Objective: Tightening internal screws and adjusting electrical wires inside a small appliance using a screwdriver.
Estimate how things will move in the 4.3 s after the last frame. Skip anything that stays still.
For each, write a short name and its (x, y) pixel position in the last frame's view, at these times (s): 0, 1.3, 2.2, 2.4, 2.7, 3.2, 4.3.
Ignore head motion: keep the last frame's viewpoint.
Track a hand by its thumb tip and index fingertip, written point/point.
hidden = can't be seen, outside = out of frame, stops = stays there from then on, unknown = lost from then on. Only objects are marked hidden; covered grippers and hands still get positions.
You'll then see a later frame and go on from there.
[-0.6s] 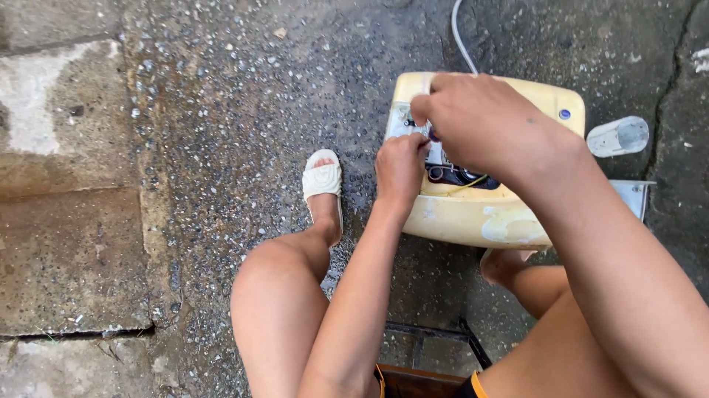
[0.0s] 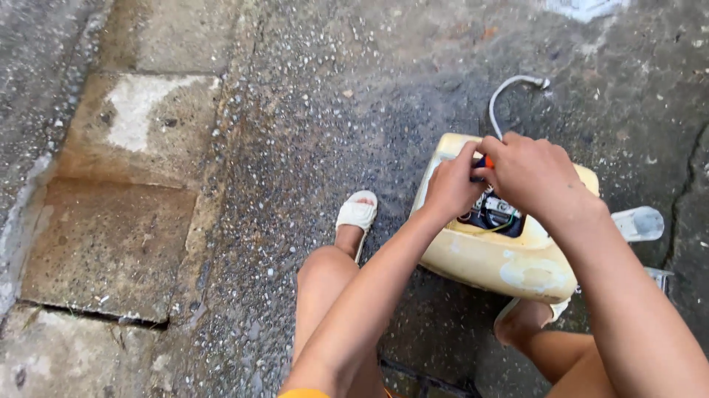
left hand: (481, 179)/(480, 157) (484, 183)/(486, 149) (474, 187)/(482, 153) (472, 184)/(481, 152) (474, 183)/(486, 155) (470, 181)/(489, 156) (442, 194)/(433, 192)
right hand: (490, 168)/(493, 159) (484, 162)/(516, 160) (475, 180)/(486, 153) (472, 173)/(494, 161) (476, 171)/(497, 155) (470, 159)/(503, 156) (488, 165)/(519, 164)

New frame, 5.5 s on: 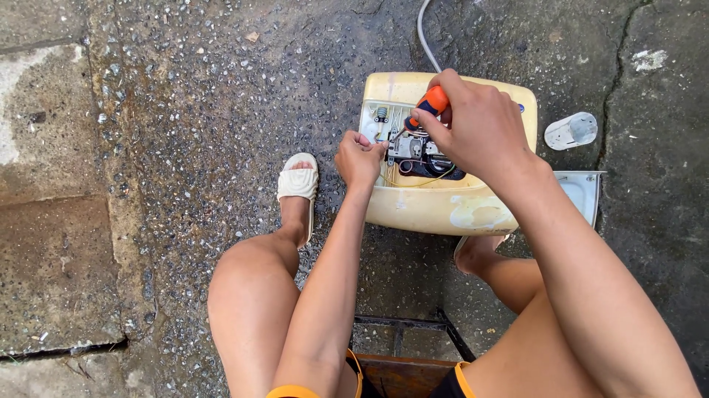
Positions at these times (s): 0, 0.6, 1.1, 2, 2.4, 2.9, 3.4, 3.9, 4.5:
screwdriver with orange and dark blue handle: (421, 114) (562, 74) (559, 164) (410, 141) (408, 140) (408, 142) (453, 151) (451, 166) (423, 140)
left hand: (386, 143)/(365, 147) (385, 141)/(371, 147) (384, 143)/(372, 146) (382, 144)/(379, 145) stops
right hand: (419, 115)/(442, 101) (603, 31)/(602, 22) (498, 164)/(505, 155) (404, 147)/(401, 141) (401, 147)/(398, 144) (404, 150)/(401, 145) (406, 168)/(408, 164) (406, 168)/(398, 157) (407, 147)/(406, 133)

